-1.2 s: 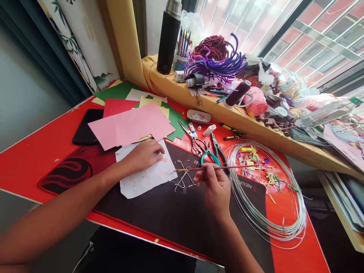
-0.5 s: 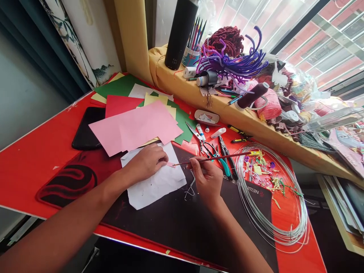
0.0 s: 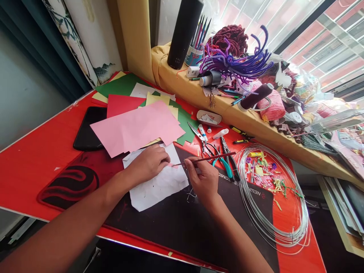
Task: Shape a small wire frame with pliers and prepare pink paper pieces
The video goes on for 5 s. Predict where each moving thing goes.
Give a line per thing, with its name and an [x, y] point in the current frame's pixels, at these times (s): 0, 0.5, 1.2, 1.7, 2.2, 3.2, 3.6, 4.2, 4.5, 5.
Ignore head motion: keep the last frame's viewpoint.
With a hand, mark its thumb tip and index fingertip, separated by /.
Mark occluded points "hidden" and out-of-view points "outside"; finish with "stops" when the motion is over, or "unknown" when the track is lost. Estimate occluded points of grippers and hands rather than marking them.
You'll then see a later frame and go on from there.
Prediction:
thin red-handled paintbrush: [205, 159] [214, 162] [211, 164] [204, 163] [215, 164] [211, 167] [203, 164] [207, 163] [203, 163] [205, 166]
right hand: [188, 161]/[185, 162] [194, 162]/[191, 164] [194, 164]/[191, 166] [188, 164]/[185, 166] [196, 164]/[192, 166] [194, 165]/[189, 166] [186, 163]/[183, 166] [189, 162]/[185, 164] [188, 162]/[184, 163] [187, 164]/[183, 166]

